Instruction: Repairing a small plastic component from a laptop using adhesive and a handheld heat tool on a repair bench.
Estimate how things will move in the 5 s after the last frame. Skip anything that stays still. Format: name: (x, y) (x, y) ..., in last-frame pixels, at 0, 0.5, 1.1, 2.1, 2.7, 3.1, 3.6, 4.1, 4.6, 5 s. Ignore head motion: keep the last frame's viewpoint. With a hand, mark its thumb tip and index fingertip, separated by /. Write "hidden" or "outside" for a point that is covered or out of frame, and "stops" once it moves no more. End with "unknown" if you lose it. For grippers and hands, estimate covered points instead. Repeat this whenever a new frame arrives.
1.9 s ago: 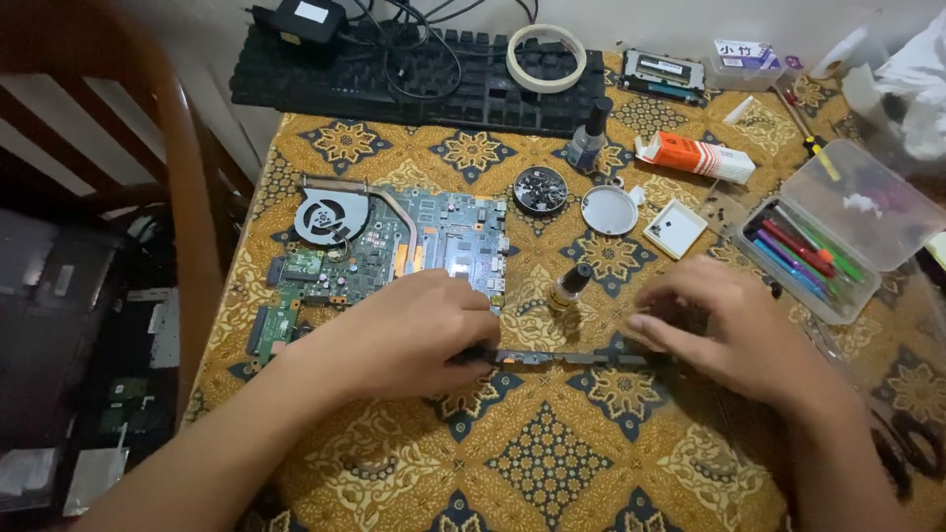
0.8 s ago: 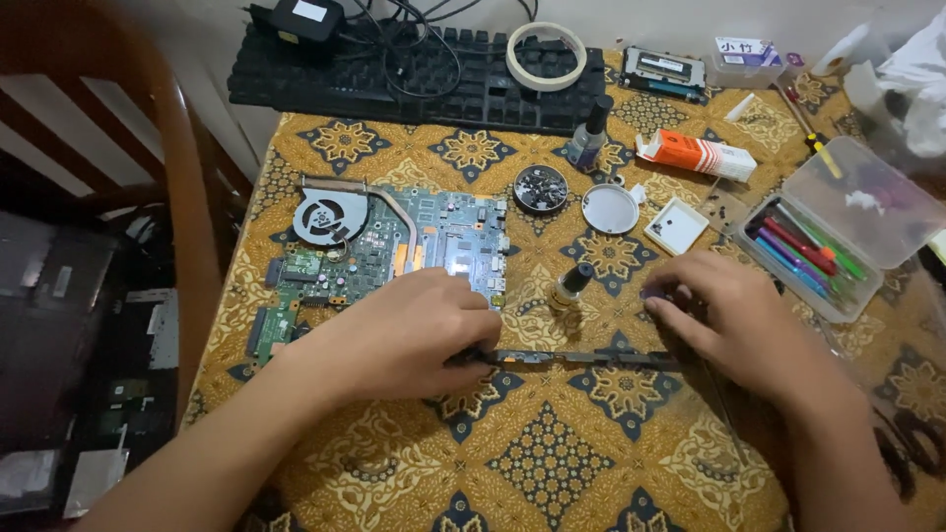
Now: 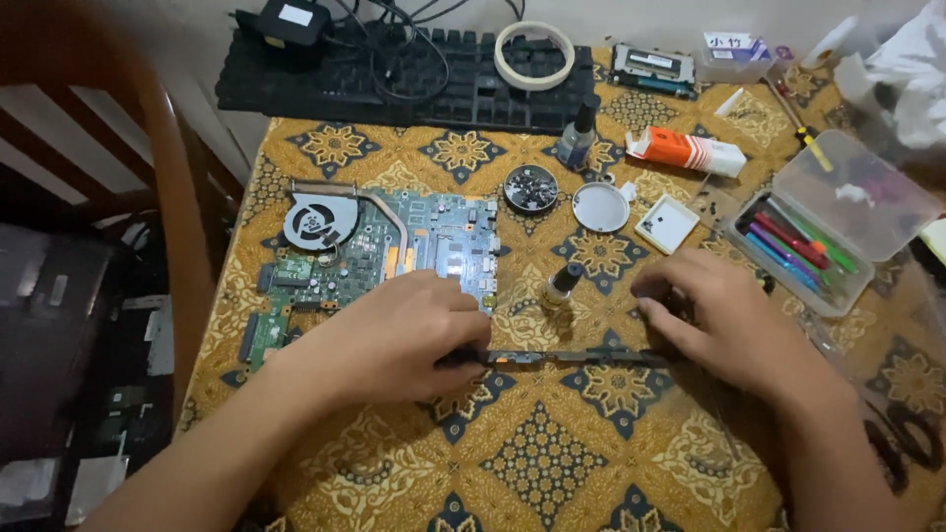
small clear glue bottle with yellow label: (554, 296) (554, 296) (554, 296) (617, 292) (544, 383) (547, 376) (556, 369) (572, 325) (612, 304) (613, 335)
black bottle cap: (568, 276) (568, 276) (568, 276) (647, 281) (520, 341) (530, 333) (526, 327) (507, 291) (519, 318) (519, 318)
small translucent nozzle tip: hidden hidden hidden hidden hidden hidden hidden (581, 321) (616, 288) (618, 303)
left hand: (479, 365)/(462, 360) (482, 371)/(464, 364) (478, 367)/(452, 359) (459, 369)/(443, 370) (518, 353)/(538, 332) (556, 354)/(511, 344) (562, 341)/(517, 332) (538, 309)/(512, 289) (461, 392)/(448, 350) (462, 381)/(461, 367)
right hand: (643, 308)/(634, 297) (639, 308)/(632, 302) (590, 328)/(597, 242) (614, 315)/(605, 270) (543, 405)/(526, 345) (535, 389)/(547, 346) (545, 379)/(512, 331) (550, 344)/(571, 304) (601, 331)/(629, 290) (613, 352)/(624, 308)

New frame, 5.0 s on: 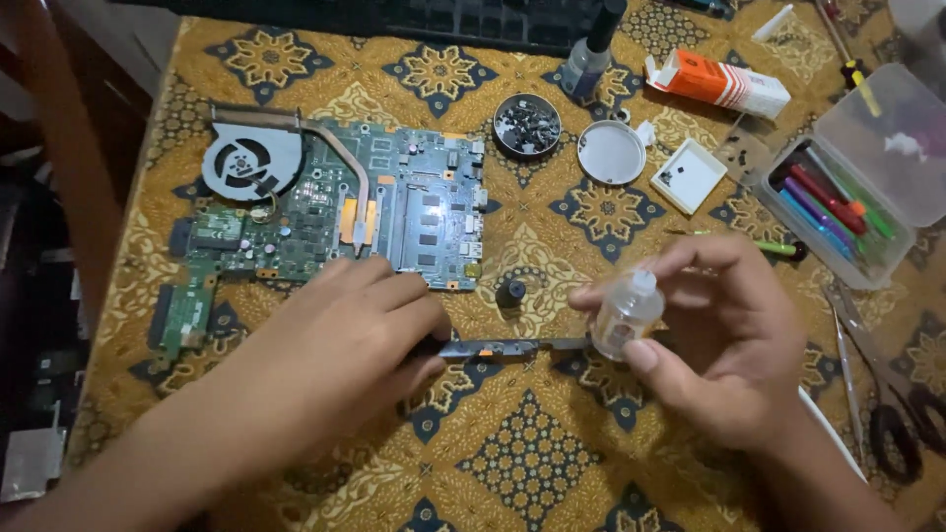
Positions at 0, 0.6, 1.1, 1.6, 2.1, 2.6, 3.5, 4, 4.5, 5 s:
small clear glue bottle with yellow label: (625, 318) (612, 376) (540, 422) (538, 423) (552, 416) (537, 421) (539, 415) (536, 418) (520, 419) hidden
small translucent nozzle tip: (641, 282) (631, 348) (539, 420) (521, 421) (515, 421) (493, 416) (489, 408) (491, 415) hidden hidden
left hand: (436, 364)/(435, 346) (460, 384)/(449, 353) (523, 425)/(541, 384) (508, 415)/(528, 393) (500, 421)/(508, 394) (477, 403)/(499, 379) (483, 396)/(486, 387) (482, 414)/(493, 389) (491, 414)/(464, 428) (477, 435)/(460, 446)
right hand: (630, 345)/(649, 289) (628, 405)/(627, 334) (544, 446)/(546, 388) (556, 432)/(531, 394) (541, 444)/(538, 383) (531, 451)/(517, 388) (533, 449)/(506, 375) (533, 453)/(509, 384) (520, 451)/(510, 399) (522, 469)/(497, 429)

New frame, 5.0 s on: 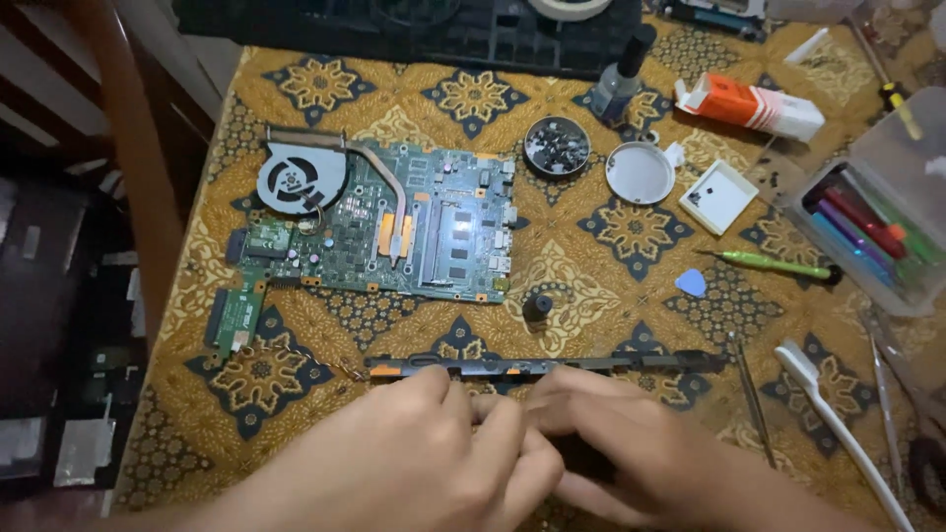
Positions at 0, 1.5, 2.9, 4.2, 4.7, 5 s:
small clear glue bottle with yellow label: hidden (534, 444) (526, 451) (534, 434) (632, 287) (622, 291)
small translucent nozzle tip: hidden hidden hidden hidden (563, 430) (568, 386)
left hand: (503, 443)/(487, 452) (494, 456)/(473, 424) (480, 464)/(462, 438) (527, 465)/(468, 523) (563, 437)/(486, 464) (561, 395)/(506, 434)
right hand: (547, 478)/(522, 438) (545, 483)/(518, 426) (535, 482)/(518, 432) (549, 469)/(529, 411) (625, 315)/(633, 263) (616, 332)/(628, 249)

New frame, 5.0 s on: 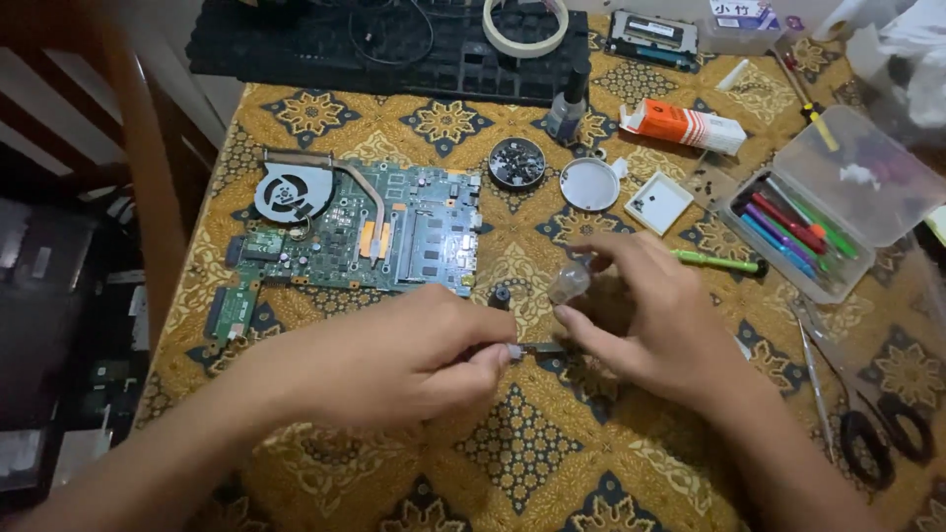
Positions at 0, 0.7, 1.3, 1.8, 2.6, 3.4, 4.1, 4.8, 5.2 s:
small translucent nozzle tip: (513, 352) (507, 390) (503, 419) (502, 414) (510, 421) (513, 428) (516, 437) (512, 464) (505, 465)
left hand: (507, 360)/(460, 393) (508, 408)/(478, 396) (494, 430)/(498, 410) (496, 417)/(500, 410) (507, 431)/(496, 415) (495, 438)/(498, 438) (499, 439)/(504, 431) (492, 445)/(504, 452) (489, 445)/(506, 452)
right hand: (565, 317)/(573, 245) (529, 387)/(520, 360) (508, 437)/(508, 415) (501, 431)/(502, 418) (510, 442)/(540, 425) (505, 442)/(517, 435) (515, 459)/(524, 441) (510, 483)/(517, 459) (502, 485)/(502, 469)

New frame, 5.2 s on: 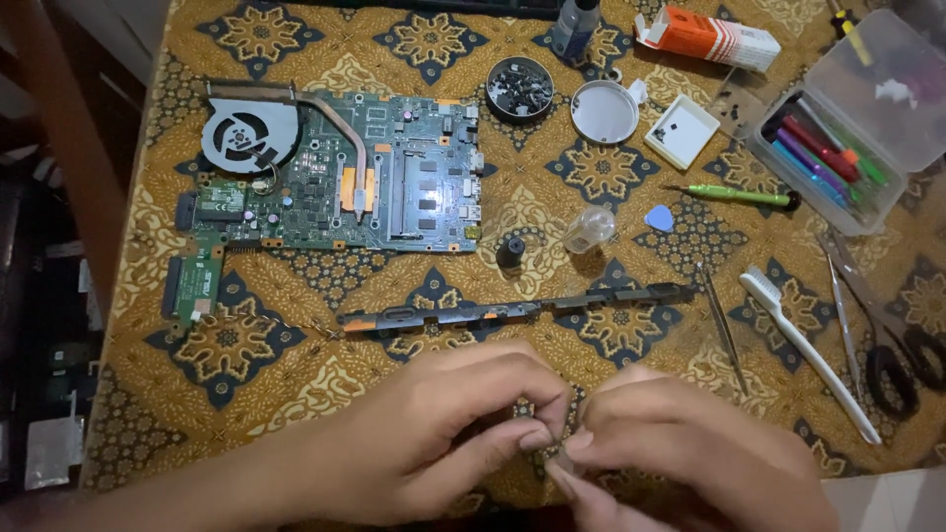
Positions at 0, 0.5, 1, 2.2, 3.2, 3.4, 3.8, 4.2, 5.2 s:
small translucent nozzle tip: (560, 451) (554, 469) (544, 473) (552, 420) (544, 378) (545, 376) (534, 363) (547, 408) (538, 407)
green precision screwdriver: (735, 194) (735, 194) (735, 194) (735, 194) (735, 194) (728, 193) (804, 198) (661, 478) (620, 433)
left hand: (542, 430)/(556, 434) (531, 453)/(554, 434) (525, 459)/(537, 439) (534, 420)/(536, 415) (524, 374)/(530, 372) (526, 373)/(530, 375) (514, 365)/(518, 363) (522, 391)/(535, 389) (520, 406)/(521, 394)
right hand: (557, 473)/(557, 455) (540, 479)/(550, 454) (532, 486)/(544, 462) (612, 401)/(615, 367) (828, 280)/(839, 257) (737, 227)/(735, 187) (831, 227)/(826, 197) (699, 528)/(693, 421) outside/(653, 417)

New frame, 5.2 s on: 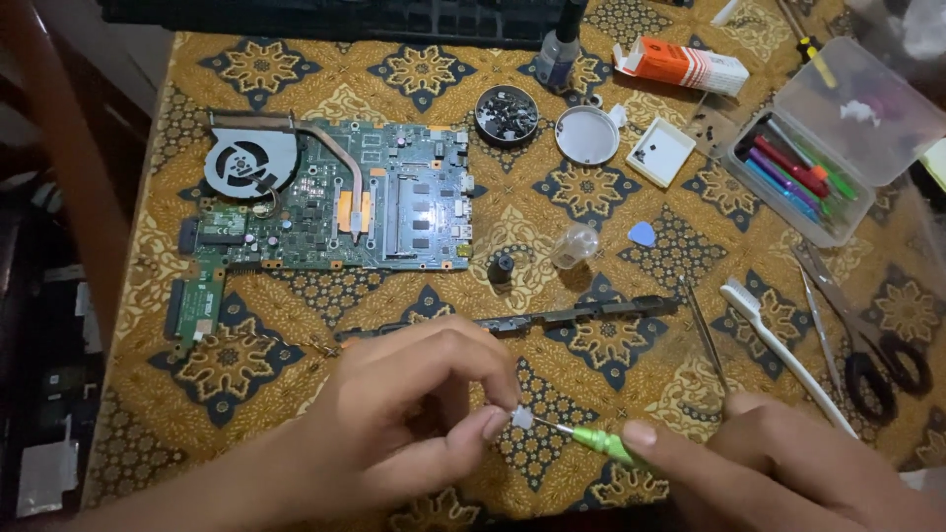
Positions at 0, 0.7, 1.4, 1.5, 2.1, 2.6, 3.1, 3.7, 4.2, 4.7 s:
small translucent nozzle tip: (522, 418) (519, 413) (521, 410) (521, 408) (523, 405) (520, 407) (519, 421) (520, 422) (517, 406) (532, 400)
green precision screwdriver: (606, 443) (602, 439) (607, 440) (610, 438) (614, 437) (610, 436) (606, 445) (601, 445) (645, 425) (754, 285)
left hand: (505, 417)/(506, 407) (498, 408)/(504, 401) (498, 409)/(505, 402) (499, 406)/(507, 400) (498, 401)/(504, 394) (495, 405)/(503, 398) (498, 418)/(510, 410) (497, 422)/(510, 415) (493, 410)/(505, 396) (509, 407)/(524, 387)
right hand: outside/(637, 426) (652, 499)/(624, 417) (644, 486)/(618, 444) (638, 474)/(627, 485) (678, 480)/(646, 470) (649, 492)/(621, 436) (643, 493)/(625, 414) (641, 492)/(610, 427) (679, 453)/(648, 397) (753, 332)/(769, 298)

